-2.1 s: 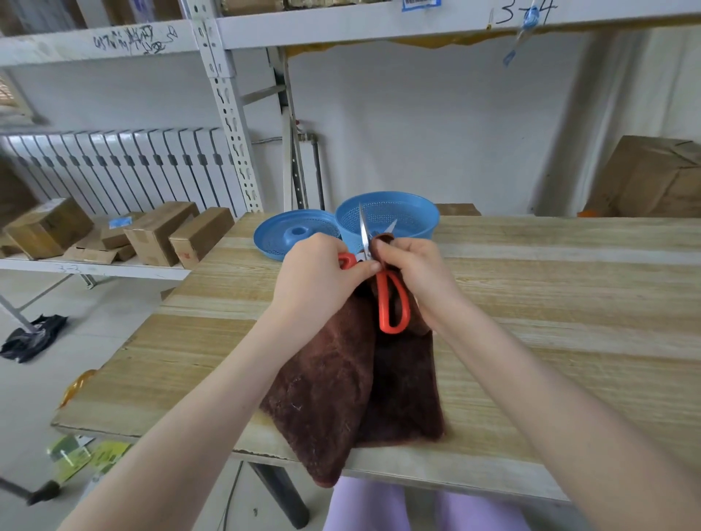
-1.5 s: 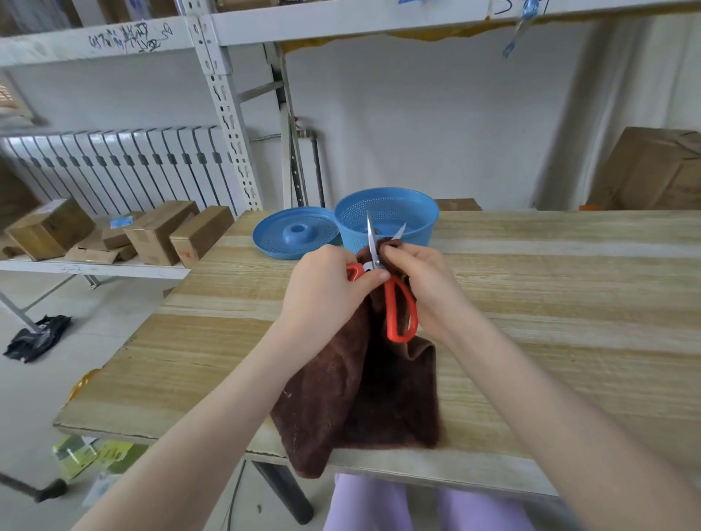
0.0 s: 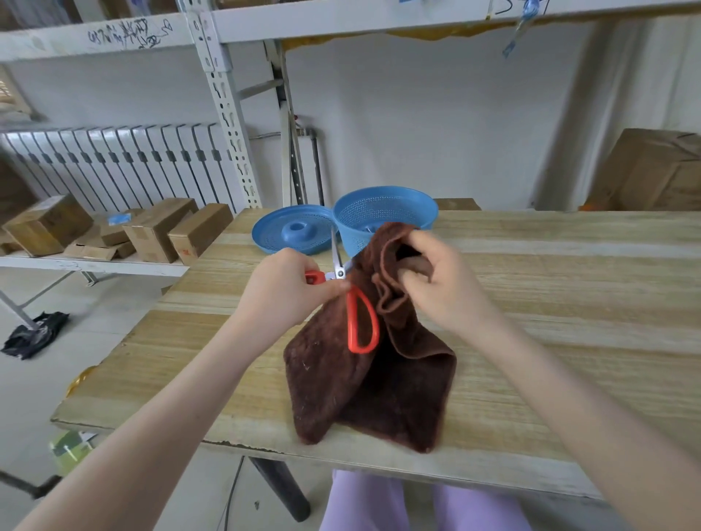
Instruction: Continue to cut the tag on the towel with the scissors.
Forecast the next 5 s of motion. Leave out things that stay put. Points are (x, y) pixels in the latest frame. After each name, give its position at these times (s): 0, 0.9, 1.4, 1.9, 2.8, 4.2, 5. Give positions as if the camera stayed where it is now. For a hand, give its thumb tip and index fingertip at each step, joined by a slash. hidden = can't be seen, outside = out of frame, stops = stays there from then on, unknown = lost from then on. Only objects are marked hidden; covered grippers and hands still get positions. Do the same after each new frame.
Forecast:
red-handled scissors: (342, 287) (305, 286) (362, 298) (369, 328) (362, 329) (351, 365) (374, 260)
dark brown towel: (375, 356) (405, 334) (398, 343) (408, 350) (401, 361) (409, 370) (414, 355)
left hand: (351, 277)/(305, 293) (327, 287)/(287, 304) (375, 298)/(319, 294) (375, 331)/(322, 319) (370, 330)/(316, 314) (364, 361)/(323, 333) (366, 275)/(355, 275)
right hand: (400, 270)/(373, 248) (423, 224)/(428, 233) (370, 279)/(372, 284) (382, 310)/(388, 320) (383, 308)/(389, 317) (381, 327)/(399, 328) (361, 269)/(361, 274)

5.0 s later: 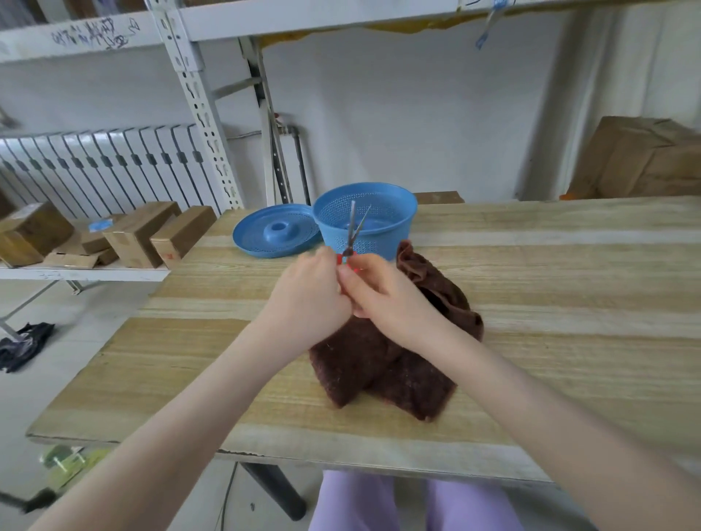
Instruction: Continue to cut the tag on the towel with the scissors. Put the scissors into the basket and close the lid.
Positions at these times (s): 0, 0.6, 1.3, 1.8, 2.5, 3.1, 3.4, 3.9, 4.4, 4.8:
red-handled scissors: (347, 258) (360, 288) (360, 301) (365, 305) (337, 337) (341, 337) (328, 329) (343, 243) (351, 196) (372, 179)
dark brown towel: (392, 353) (392, 353) (403, 339) (397, 351) (397, 348) (396, 359) (403, 343) stops
left hand: (341, 274)/(330, 274) (374, 272)/(358, 298) (372, 295)/(348, 306) (376, 300)/(343, 307) (351, 334)/(325, 330) (354, 337)/(333, 330) (342, 327)/(318, 328) (352, 235)/(338, 249) (319, 159)/(347, 191) (321, 171)/(330, 186)
right hand: (333, 268)/(335, 273) (380, 268)/(368, 287) (420, 246)/(423, 255) (376, 278)/(381, 271) (388, 249)/(376, 246) (371, 298)/(381, 303) (417, 275)/(417, 261) (362, 251)/(368, 276) (369, 196)/(365, 219) (383, 174)/(384, 197)

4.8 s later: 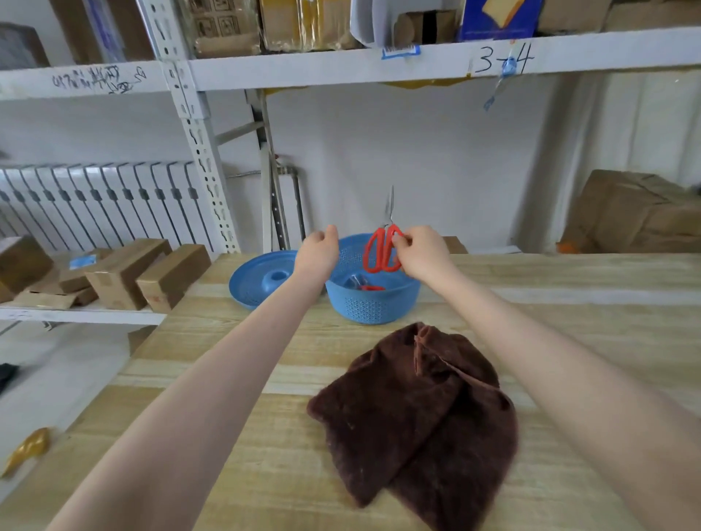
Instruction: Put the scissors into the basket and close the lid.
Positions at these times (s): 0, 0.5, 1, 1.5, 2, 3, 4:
red-handled scissors: (384, 239) (366, 264) (364, 272) (362, 280) (360, 288) hidden hidden
dark brown towel: (418, 422) (418, 422) (418, 422) (418, 422) (418, 422) (418, 422) (418, 391)
round blue basket lid: (274, 279) (274, 279) (278, 277) (277, 268) (348, 179) (374, 257) (384, 262)
left hand: (332, 229)/(339, 244) (334, 277)/(321, 262) (300, 287)/(298, 294) (276, 279)/(276, 275) (295, 184)/(300, 184) (326, 261)/(313, 260) (398, 345)/(396, 335)
right hand: (396, 234)/(397, 257) (375, 256)/(382, 271) (347, 275)/(365, 288) (365, 292)/(359, 298) (401, 213)/(396, 221) (406, 264)/(413, 285) (492, 280)/(481, 279)

